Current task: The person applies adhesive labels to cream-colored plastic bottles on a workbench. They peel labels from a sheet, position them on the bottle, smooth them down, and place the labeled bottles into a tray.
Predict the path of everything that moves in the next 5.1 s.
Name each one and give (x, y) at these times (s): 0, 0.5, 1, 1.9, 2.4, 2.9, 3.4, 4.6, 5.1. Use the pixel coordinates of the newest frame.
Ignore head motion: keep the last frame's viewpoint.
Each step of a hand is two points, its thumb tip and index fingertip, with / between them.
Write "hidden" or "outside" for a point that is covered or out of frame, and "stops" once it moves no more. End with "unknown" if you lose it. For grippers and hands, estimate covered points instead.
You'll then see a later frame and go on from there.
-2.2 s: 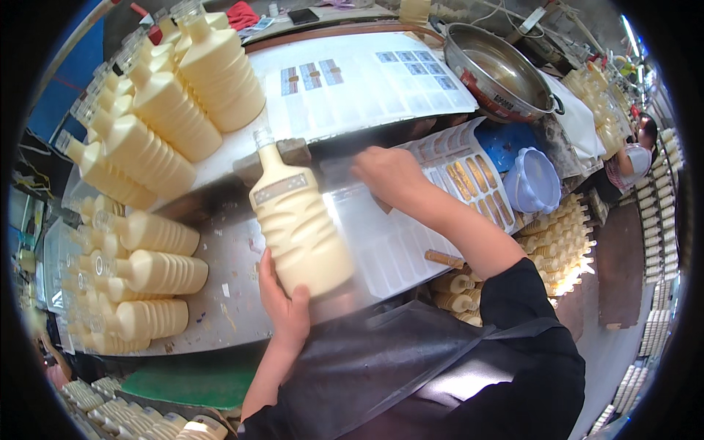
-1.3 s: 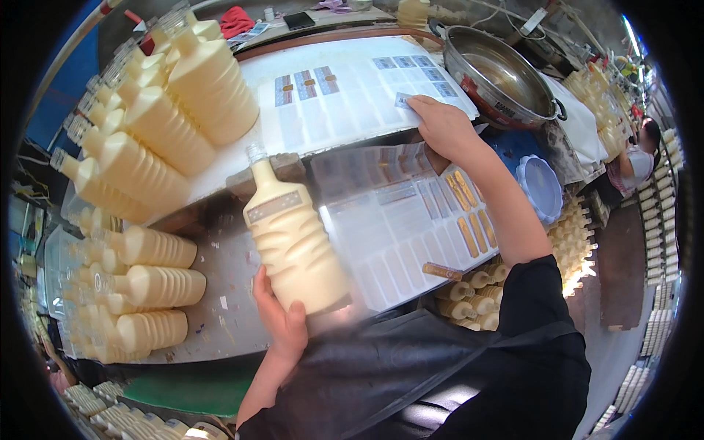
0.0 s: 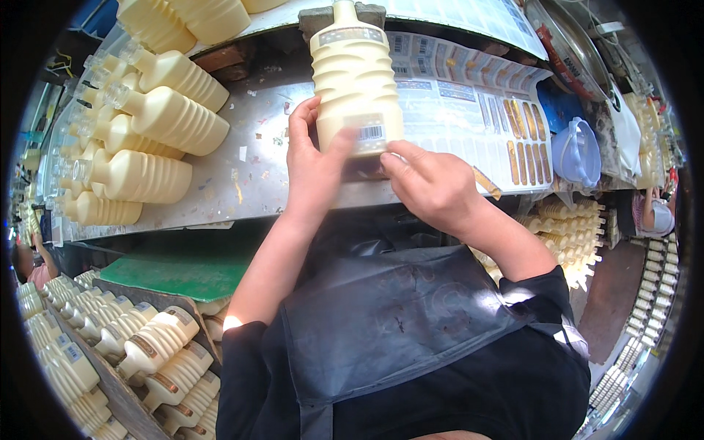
flat brown scraper: (441, 157) (406, 183) (414, 180) (407, 183) (405, 182) (413, 166) (421, 148) (380, 138) (346, 162)
left hand: (350, 126)/(319, 100) (354, 133)/(317, 102) (344, 127)/(316, 100) (361, 137)/(315, 102) (363, 137)/(315, 103) (362, 138)/(315, 102) (364, 138)/(316, 102) (351, 120)/(315, 101) (328, 114)/(316, 99)
right hand: (395, 166)/(392, 151) (375, 129)/(402, 130) (382, 121)/(399, 124) (373, 129)/(401, 127) (373, 130)/(403, 128) unknown

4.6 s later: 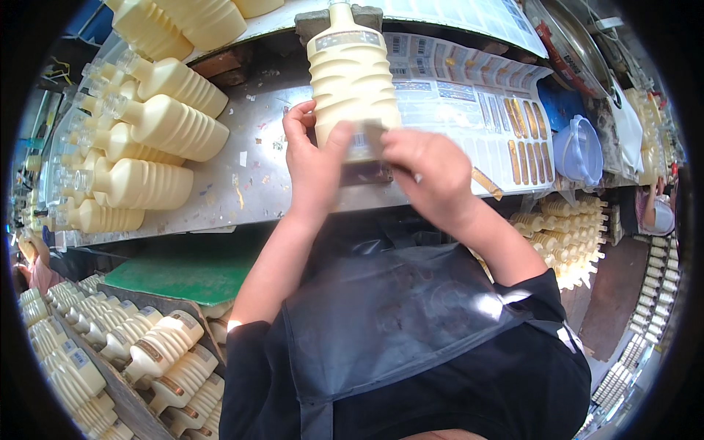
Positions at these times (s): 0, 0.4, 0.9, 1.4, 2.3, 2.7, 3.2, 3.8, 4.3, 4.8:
flat brown scraper: (378, 143) (344, 166) (388, 147) (390, 140) (379, 157) (360, 151) (452, 124) (444, 135) (435, 146) (435, 146)
left hand: (349, 124)/(314, 105) (326, 118)/(314, 103) (352, 125)/(312, 102) (335, 118)/(313, 103) (343, 115)/(314, 105) (318, 113)/(317, 106) (327, 152)/(306, 128) (228, 235)/(224, 234) (239, 200)/(248, 194) (238, 213)/(249, 205)
right hand: (396, 156)/(391, 148) (360, 191)/(342, 178) (392, 138)/(401, 114) (394, 132)/(403, 112) (397, 172)/(386, 168) (364, 183)/(345, 170) (451, 114)/(454, 100) (392, 146)/(388, 141) (262, 266)/(241, 251) (242, 237)/(229, 219)

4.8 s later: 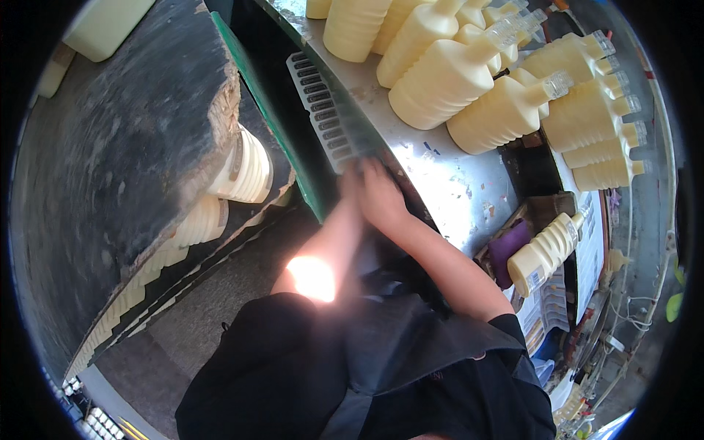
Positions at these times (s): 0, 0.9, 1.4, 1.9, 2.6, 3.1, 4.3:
left hand: (357, 158)/(362, 163) (339, 172)/(361, 171) (350, 170)/(346, 166) (344, 169)/(353, 164) stops
right hand: (360, 183)/(366, 159) (355, 176)/(351, 176) (356, 172)/(351, 161) (362, 176)/(363, 161) (363, 177)/(364, 168) (361, 174)/(362, 173) (356, 170)/(360, 172)

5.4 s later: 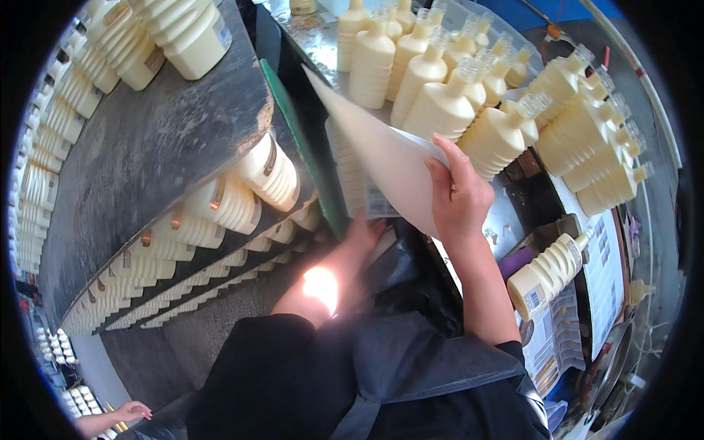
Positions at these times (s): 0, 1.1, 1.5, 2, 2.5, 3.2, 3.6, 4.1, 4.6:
barcode label sheet: (385, 159) (492, 129) (394, 229) (386, 164) (353, 145) (202, 162) (91, 196) (87, 218) (87, 218)
barcode label sheet: (385, 159) (530, 154) (400, 232) (399, 168) (381, 150) (375, 113) (474, 51) (489, 78) (501, 91)
left hand: (361, 205)/(371, 208) (343, 197)/(367, 183) (354, 198)/(360, 172) (371, 238)/(370, 206) (309, 242)/(287, 184) (136, 264)/(110, 210) (57, 320)/(49, 270) (339, 233)/(348, 224) (367, 207)/(350, 211)
right hand: (432, 158)/(437, 135) (622, 207)/(623, 196) (374, 358)/(368, 337) (468, 210)/(468, 182) (493, 178)/(482, 153) (474, 103)/(462, 81) (552, 37)/(544, 22) (530, 55)/(541, 55) (517, 68)/(517, 56)

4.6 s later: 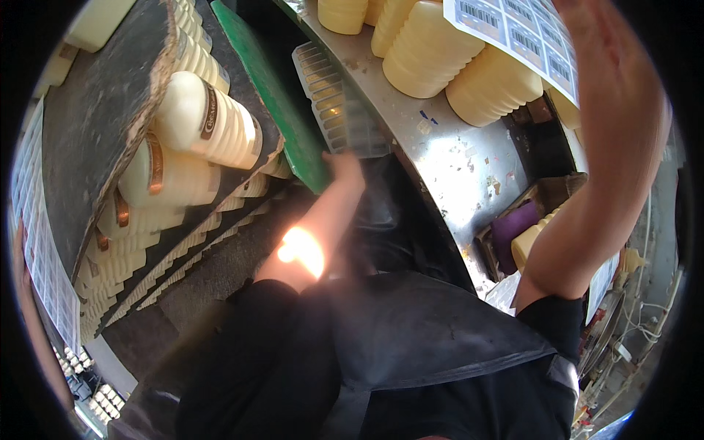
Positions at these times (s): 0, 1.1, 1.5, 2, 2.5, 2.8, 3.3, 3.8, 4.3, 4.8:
left hand: (348, 146)/(330, 150) (336, 140)/(345, 134) (336, 139)/(338, 133) (336, 140)/(339, 135) (329, 135)/(346, 128) (330, 134)/(348, 125) (328, 136)/(342, 125) (328, 137)/(340, 128) (329, 134)/(345, 128) (303, 161)/(313, 157)
right hand: outside (355, 153)/(364, 129) (363, 141)/(363, 134) (360, 139)/(359, 135) (354, 143)/(355, 129) (356, 152)/(354, 146) (349, 137)/(351, 137) (351, 150)/(348, 148) (353, 143)/(358, 146) (349, 139)/(348, 140)

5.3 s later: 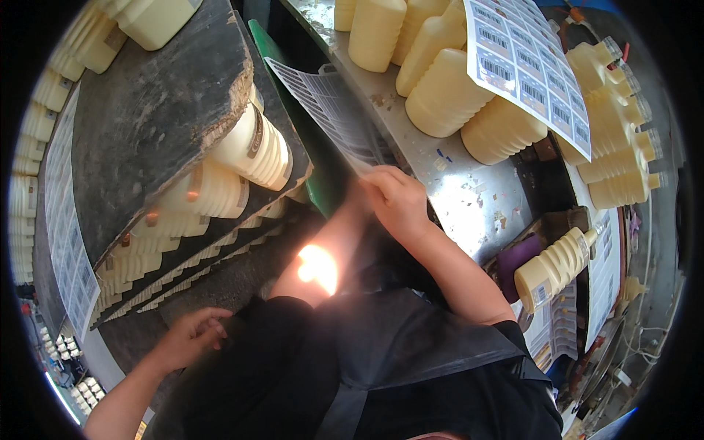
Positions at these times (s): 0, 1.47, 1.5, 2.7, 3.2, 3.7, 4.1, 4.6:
barcode label sheet: (526, 60) (526, 60) (526, 60) (526, 60) (530, 43) (539, 50) (506, 93) (406, 111)
gold-strip label sheets: (330, 115) (328, 143) (329, 148) (29, 207) (37, 237) (43, 272) stops
left hand: (221, 331)/(230, 316) (222, 278)/(215, 254) (219, 281)/(213, 256) unknown

